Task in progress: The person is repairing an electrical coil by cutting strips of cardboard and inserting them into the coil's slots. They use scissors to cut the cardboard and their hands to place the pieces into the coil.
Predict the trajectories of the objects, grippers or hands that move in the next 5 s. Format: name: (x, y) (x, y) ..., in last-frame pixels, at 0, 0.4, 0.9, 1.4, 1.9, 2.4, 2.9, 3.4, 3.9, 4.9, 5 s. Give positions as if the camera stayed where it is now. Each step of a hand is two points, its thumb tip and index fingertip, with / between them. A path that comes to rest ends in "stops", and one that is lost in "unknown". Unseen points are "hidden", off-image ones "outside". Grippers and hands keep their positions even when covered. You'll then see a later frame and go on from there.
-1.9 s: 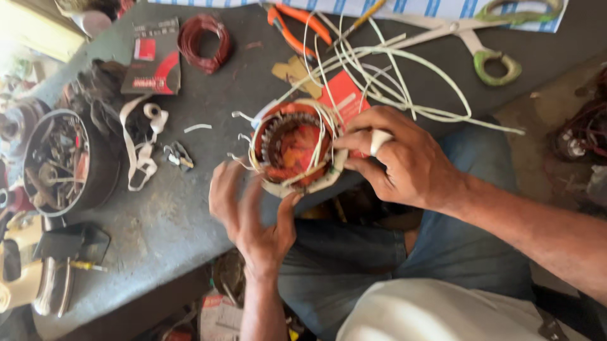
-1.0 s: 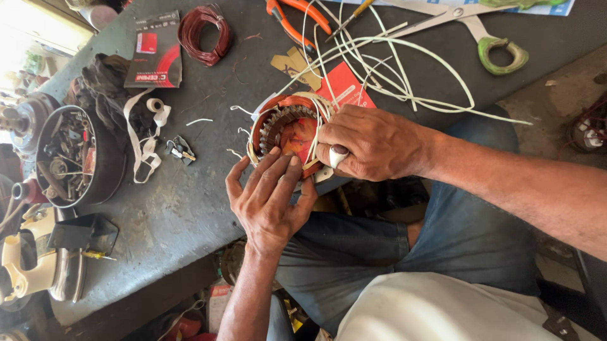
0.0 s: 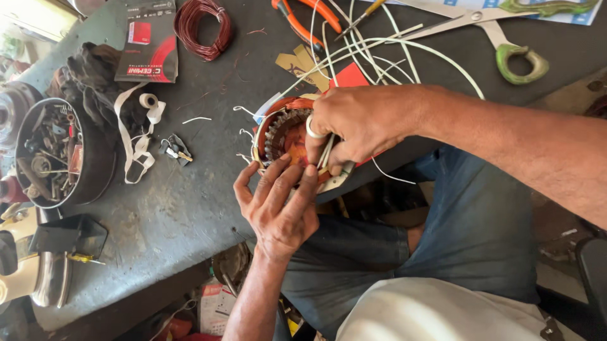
left hand: (308, 183)/(314, 167) (307, 185)/(315, 169) (316, 186)/(308, 170) (302, 188)/(301, 182) (296, 187)/(303, 172) (258, 179)/(248, 156) (278, 177)/(256, 147) (278, 182)/(254, 148) (324, 200)/(277, 145) (307, 203)/(279, 163) (309, 204)/(284, 168)
right hand: (332, 171)/(311, 162) (332, 183)/(314, 168) (330, 187)/(313, 161) (330, 184)/(329, 171) (326, 188)/(314, 167) (378, 115)/(376, 101) (380, 121)/(382, 114) (382, 120)/(382, 114) (380, 119)/(381, 113) (380, 125)/(383, 119) (380, 126)/(383, 119)

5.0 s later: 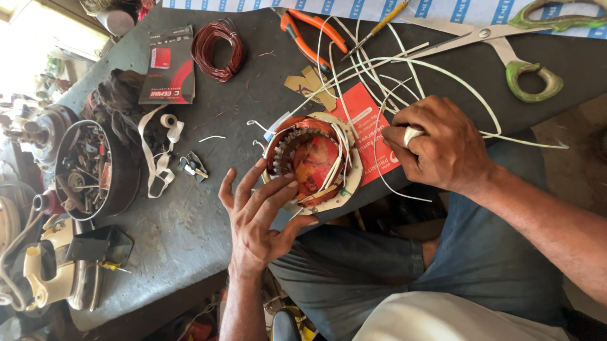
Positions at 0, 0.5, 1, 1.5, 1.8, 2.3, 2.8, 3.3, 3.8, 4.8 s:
green-handled scissors: (496, 36) (496, 36) (496, 36) (496, 36) (496, 36) (496, 36) (496, 36) (496, 36) (522, 72) (496, 168)
tan cardboard piece: (316, 81) (316, 81) (316, 81) (316, 81) (316, 81) (316, 81) (311, 78) (418, 163) (416, 158) (467, 158)
left hand: (318, 221)/(292, 187) (288, 196)/(291, 188) (283, 194)/(299, 185) (354, 202)/(325, 168) (324, 215)/(312, 179) (323, 221)/(312, 186) (329, 240)/(287, 216) (418, 160)/(415, 140) (424, 153)/(413, 140) (468, 147)/(458, 133)
right hand: (388, 143)/(391, 137) (389, 141)/(391, 137) (390, 140)/(392, 136) (391, 137)/(391, 132) (390, 138)/(393, 134) (386, 124)/(392, 121) (302, 52)/(298, 48) (510, 89)/(502, 73) (541, 114)/(565, 91) (499, 201)/(525, 192)

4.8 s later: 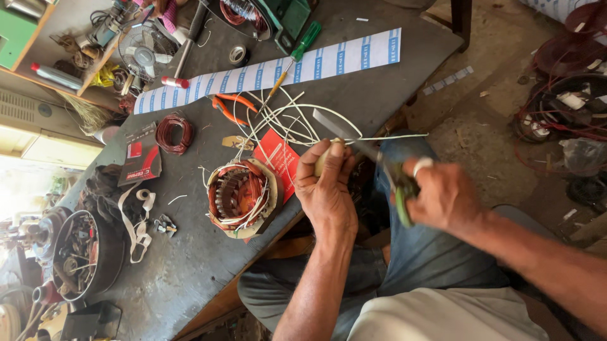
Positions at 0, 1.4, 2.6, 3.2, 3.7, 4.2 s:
green-handled scissors: (381, 163) (326, 78) stops
tan cardboard piece: (329, 157) (277, 211) (291, 317) (270, 272) (245, 253) (251, 242)
left hand: (332, 151)/(326, 144) (271, 214)/(268, 212) (294, 306)/(285, 301) (274, 274)/(265, 268) (245, 262)/(240, 260) (251, 250)/(248, 241)
right hand: (393, 187)/(409, 175) (329, 127)/(323, 106) (302, 316)/(289, 306) (280, 272)/(268, 262) (265, 248)/(248, 239) (266, 239)/(250, 232)

